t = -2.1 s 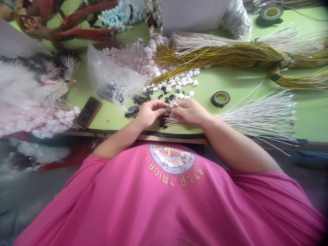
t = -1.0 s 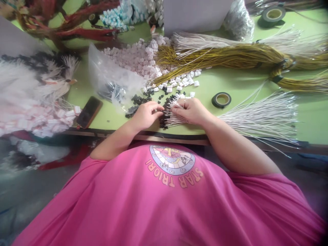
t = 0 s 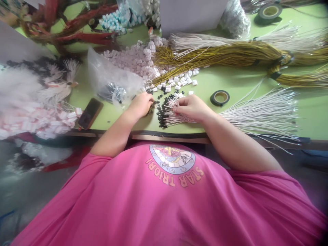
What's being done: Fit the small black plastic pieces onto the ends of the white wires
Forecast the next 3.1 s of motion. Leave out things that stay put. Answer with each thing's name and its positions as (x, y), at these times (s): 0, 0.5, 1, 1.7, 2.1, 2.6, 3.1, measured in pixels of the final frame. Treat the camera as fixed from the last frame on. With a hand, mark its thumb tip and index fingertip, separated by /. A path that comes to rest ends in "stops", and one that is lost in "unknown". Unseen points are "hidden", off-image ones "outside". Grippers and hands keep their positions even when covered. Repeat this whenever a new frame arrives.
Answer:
left hand: (152, 102)/(154, 103) (163, 109)/(163, 108) (165, 109)/(165, 105) (167, 111)/(166, 107) (164, 112)/(164, 108) (155, 103)/(157, 102) (166, 108)/(167, 104)
right hand: (174, 110)/(178, 114) (174, 111)/(174, 114) (173, 109)/(173, 114) (171, 109)/(172, 115) (172, 108)/(175, 113) (176, 109)/(174, 108) (176, 109)/(177, 111)

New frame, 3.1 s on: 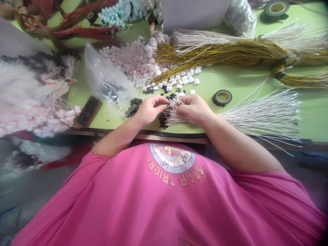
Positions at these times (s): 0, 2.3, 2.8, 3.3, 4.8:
black tape roll: (222, 97) (191, 47) (94, 72) hidden (107, 71)
left hand: (167, 107)/(168, 103) (178, 69)/(192, 34) (104, 76)/(97, 70) unknown

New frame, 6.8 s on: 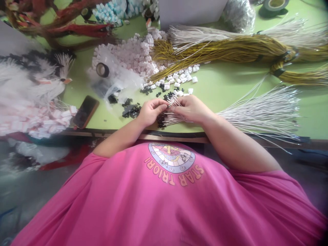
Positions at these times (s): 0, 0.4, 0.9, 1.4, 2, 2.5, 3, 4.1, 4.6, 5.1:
bundle of white wires with black tips: (233, 115) (233, 115) (234, 116) (235, 117) (235, 117) (234, 117) (234, 116) (246, 119) stops
left hand: (169, 107)/(168, 106) (169, 111)/(169, 107) (171, 114)/(171, 112) (153, 101)/(155, 98) (157, 103)/(162, 98) (168, 109)/(166, 104) (170, 111)/(168, 107) (158, 104)/(157, 102) (171, 111)/(172, 108) (174, 113)/(174, 111)
right hand: (172, 109)/(174, 114) (172, 110)/(177, 115) (173, 112)/(179, 117) (173, 110)/(170, 109) (177, 110)/(175, 112) (174, 109)/(175, 110) (175, 111)/(175, 112) (180, 112)/(180, 116) stops

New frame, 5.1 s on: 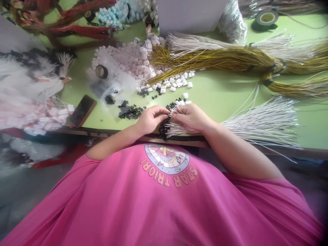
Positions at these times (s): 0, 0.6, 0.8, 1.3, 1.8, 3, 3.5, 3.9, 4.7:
left hand: (168, 116)/(169, 114) (168, 119)/(170, 118) (162, 118)/(164, 117) (148, 108)/(150, 108) (168, 117)/(169, 113) (169, 118)/(167, 114) (170, 119)/(169, 117) (159, 112)/(161, 109) (169, 117)/(169, 113)

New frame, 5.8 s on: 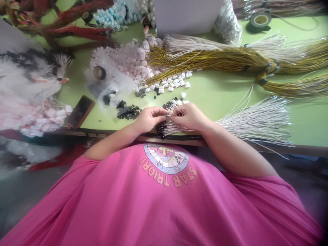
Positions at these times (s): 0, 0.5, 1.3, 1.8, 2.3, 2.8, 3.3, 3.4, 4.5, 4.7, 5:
left hand: (169, 118)/(169, 114) (169, 120)/(169, 118) (153, 98)/(156, 97) (168, 118)/(166, 113) (169, 118)/(167, 114) (159, 115)/(161, 111) (153, 109)/(156, 109) (155, 108)/(158, 108) (168, 117)/(169, 114) stops

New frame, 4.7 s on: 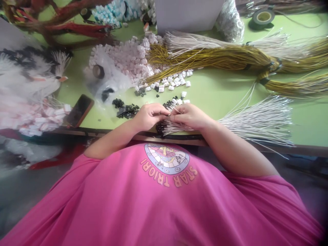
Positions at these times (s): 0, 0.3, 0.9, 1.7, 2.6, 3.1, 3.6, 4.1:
left hand: (168, 118)/(171, 116) (168, 117)/(171, 115) (153, 112)/(156, 108) (163, 118)/(163, 116) (166, 117)/(162, 112) stops
right hand: (172, 119)/(174, 123) (171, 117)/(172, 120) (173, 115)/(172, 114) (174, 119)/(173, 120) (172, 119)/(170, 120) (171, 114)/(170, 118) stops

